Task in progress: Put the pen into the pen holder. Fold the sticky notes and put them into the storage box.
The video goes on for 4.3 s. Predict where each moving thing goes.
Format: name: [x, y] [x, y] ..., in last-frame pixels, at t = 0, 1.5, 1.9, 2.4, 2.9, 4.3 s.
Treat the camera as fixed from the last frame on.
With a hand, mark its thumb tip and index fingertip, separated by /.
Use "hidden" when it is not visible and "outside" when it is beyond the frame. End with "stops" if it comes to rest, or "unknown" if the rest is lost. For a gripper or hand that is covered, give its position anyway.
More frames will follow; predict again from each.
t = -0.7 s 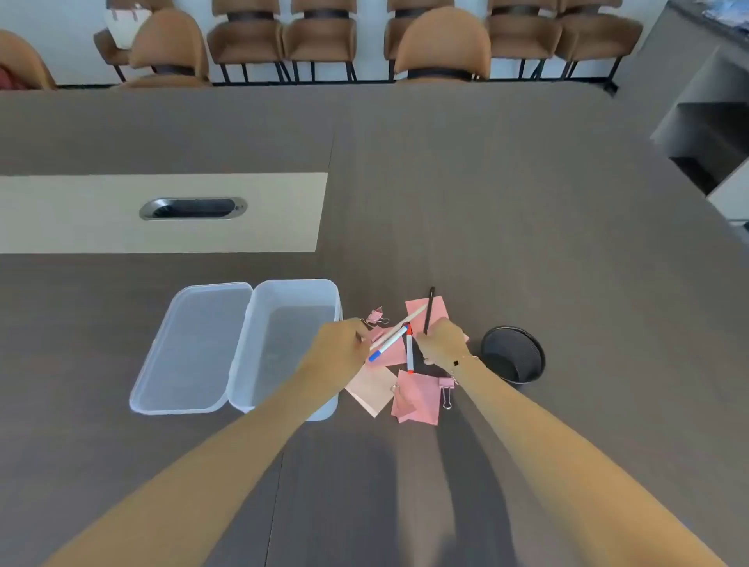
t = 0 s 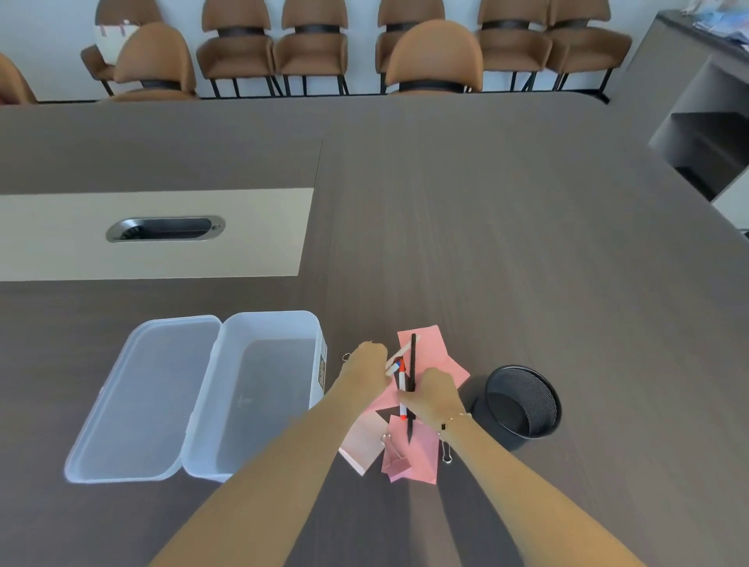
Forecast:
bunch of pens: [406, 374] [517, 372] [512, 389] stops
pink sticky notes: [407, 409] [407, 409] [398, 440] [400, 385] [403, 382] [397, 394]
left hand: [390, 371]/[382, 379] [383, 382]/[389, 391] [372, 432]/[344, 398] [384, 404]/[361, 391] [384, 399]/[342, 394] [384, 401]/[376, 382]
right hand: [401, 393]/[410, 396] [497, 402]/[494, 398] [415, 443]/[419, 408] [432, 360]/[431, 368] [423, 367]/[458, 352] [423, 407]/[403, 380]

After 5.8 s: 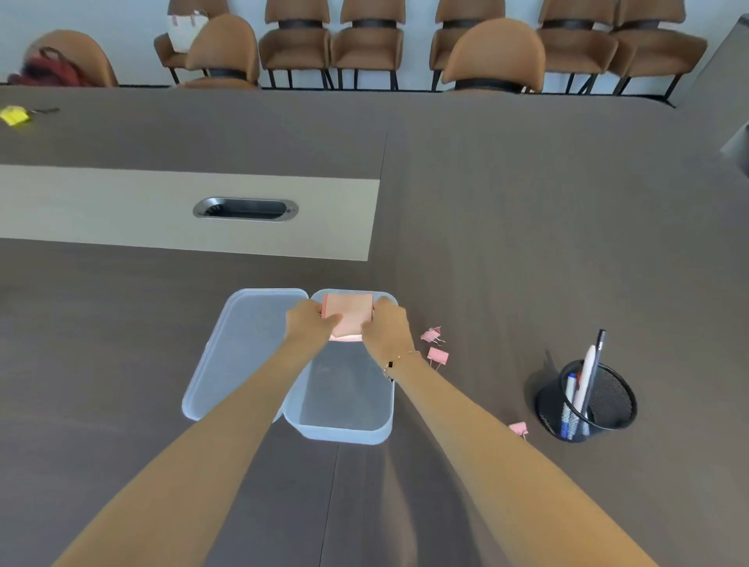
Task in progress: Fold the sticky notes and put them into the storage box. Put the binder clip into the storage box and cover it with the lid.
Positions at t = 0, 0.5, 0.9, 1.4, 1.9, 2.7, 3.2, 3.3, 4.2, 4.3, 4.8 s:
pink sticky notes: [348, 316] [347, 329] [354, 336] stops
pink binder clip: [432, 336] [432, 336] [432, 336] [439, 346] [446, 358] [444, 359] [364, 325] [344, 362] [319, 395] stops
pink binder clip: [480, 439] [480, 439] [480, 439] [480, 439] [467, 448] [483, 422] [426, 337] [389, 327] [342, 386] stops
pink binder clip: [518, 430] [518, 430] [518, 430] hidden hidden [490, 421] [443, 339] [405, 328] [371, 385] stops
translucent storage box lid: [240, 348] [240, 348] [240, 348] [240, 348] [240, 348] [240, 348] [240, 348] [240, 348] [240, 348] [252, 352] [275, 318]
left hand: [332, 319]/[327, 331] [333, 328]/[332, 326] [403, 297]/[405, 280] [433, 371]/[449, 346] [440, 363]/[444, 360] [440, 358]/[432, 370] [361, 333]/[361, 340] [347, 373]/[343, 383] [239, 359]/[194, 339] [239, 359]/[202, 361] [274, 329]/[270, 305]
right hand: [377, 323]/[369, 319] [369, 330]/[366, 323] [484, 329]/[471, 317] [524, 506]/[511, 456] [483, 446]/[457, 417] [485, 426]/[475, 412] [428, 346]/[422, 344] [394, 338]/[387, 336] [384, 360]/[405, 337] [386, 359]/[393, 348] [387, 359]/[374, 360]

